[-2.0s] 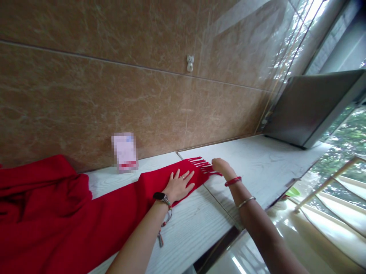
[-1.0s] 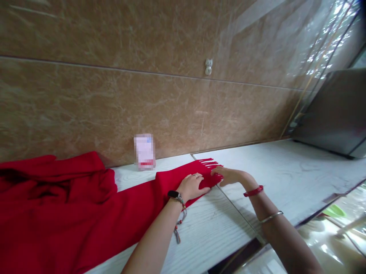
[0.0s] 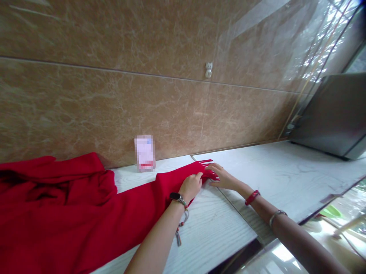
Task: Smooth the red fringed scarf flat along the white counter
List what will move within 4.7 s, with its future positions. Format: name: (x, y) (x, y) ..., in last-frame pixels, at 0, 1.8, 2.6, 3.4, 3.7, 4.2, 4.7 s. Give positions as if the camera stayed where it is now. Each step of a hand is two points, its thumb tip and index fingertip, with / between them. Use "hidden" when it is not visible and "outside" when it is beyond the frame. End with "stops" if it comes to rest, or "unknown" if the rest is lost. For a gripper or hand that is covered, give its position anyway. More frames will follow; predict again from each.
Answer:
right hand: (211, 180)/(205, 170) (230, 172)/(225, 171) (221, 183)/(215, 184) (216, 185)/(212, 174) (218, 177)/(216, 179) (221, 179)/(224, 182) (222, 182)/(218, 180)

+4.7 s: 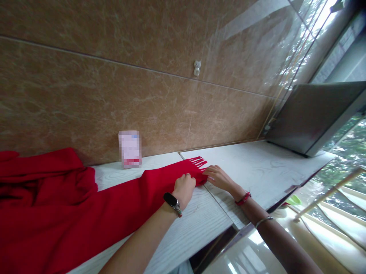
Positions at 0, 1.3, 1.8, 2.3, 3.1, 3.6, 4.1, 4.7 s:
left hand: (189, 182)/(192, 185) (194, 187)/(195, 180) (195, 190)/(189, 175) (192, 183)/(187, 175) unknown
right hand: (206, 177)/(202, 176) (213, 176)/(209, 179) (195, 167)/(190, 162) (202, 162)/(199, 159) (203, 159)/(199, 154) (216, 165)/(210, 166) (219, 167)/(215, 170) (212, 164)/(206, 165)

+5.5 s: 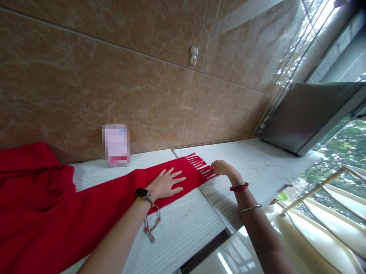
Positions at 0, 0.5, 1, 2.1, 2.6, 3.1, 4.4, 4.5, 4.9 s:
red fringed scarf: (101, 209) (102, 210) (99, 214) (101, 215) (100, 213) (100, 215) (100, 219) (99, 219) (99, 222)
left hand: (183, 189)/(186, 180) (182, 198)/(184, 192) (169, 196)/(176, 191) (169, 199)/(176, 200) (161, 201)/(168, 200) (171, 202)/(176, 199) (170, 207)/(180, 207) (170, 210)/(182, 209) (163, 215)/(185, 213)
right hand: (216, 170)/(211, 173) (204, 180)/(197, 180) (204, 180)/(197, 179) (204, 181)/(200, 181) (205, 179)/(206, 181) (206, 181)/(205, 182) (214, 188)/(214, 190) (215, 192)/(215, 194) (217, 196)/(215, 198)

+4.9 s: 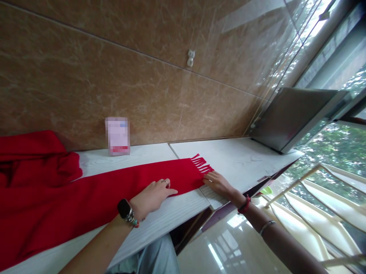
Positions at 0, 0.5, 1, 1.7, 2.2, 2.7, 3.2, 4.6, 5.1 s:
left hand: (159, 194)/(177, 193) (194, 199)/(197, 189) (182, 198)/(185, 187) (180, 193)/(182, 187) (171, 185)/(177, 181) (174, 189)/(175, 190) (176, 193)/(180, 192) (188, 205)/(185, 189) (188, 207)/(187, 189)
right hand: (205, 181)/(203, 183) (211, 184)/(203, 184) (188, 174)/(183, 175) (188, 173)/(183, 171) (192, 184)/(184, 180) (193, 181)/(194, 187) (197, 186)/(189, 187) (190, 176)/(182, 179) (186, 168)/(178, 169)

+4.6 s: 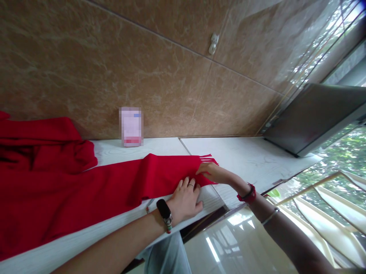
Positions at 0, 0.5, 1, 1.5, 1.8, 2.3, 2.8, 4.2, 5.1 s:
left hand: (202, 201)/(198, 185) (203, 204)/(200, 186) (202, 203)/(199, 186) (202, 203)/(199, 185) (201, 204)/(199, 186) (201, 203)/(199, 186) (202, 203)/(200, 185) (176, 179)/(181, 180) (176, 178)/(186, 179)
right hand: (203, 172)/(195, 175) (198, 164)/(189, 164) (190, 156)/(187, 155) (188, 155)/(184, 154) (182, 156)/(180, 155) (177, 156)/(176, 155) (181, 156)/(180, 155) (210, 177)/(205, 176) (203, 176)/(197, 177)

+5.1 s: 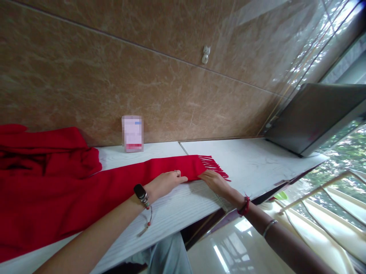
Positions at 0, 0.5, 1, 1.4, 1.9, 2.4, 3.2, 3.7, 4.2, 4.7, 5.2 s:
left hand: (175, 181)/(185, 182) (175, 179)/(178, 180) (179, 187)/(181, 190) (178, 186)/(181, 189) (195, 187)/(197, 186) (192, 184)/(199, 183) (194, 184)/(200, 182) (195, 192)/(198, 189) (199, 180)/(205, 176) (200, 169)/(202, 165) (197, 187)/(199, 176)

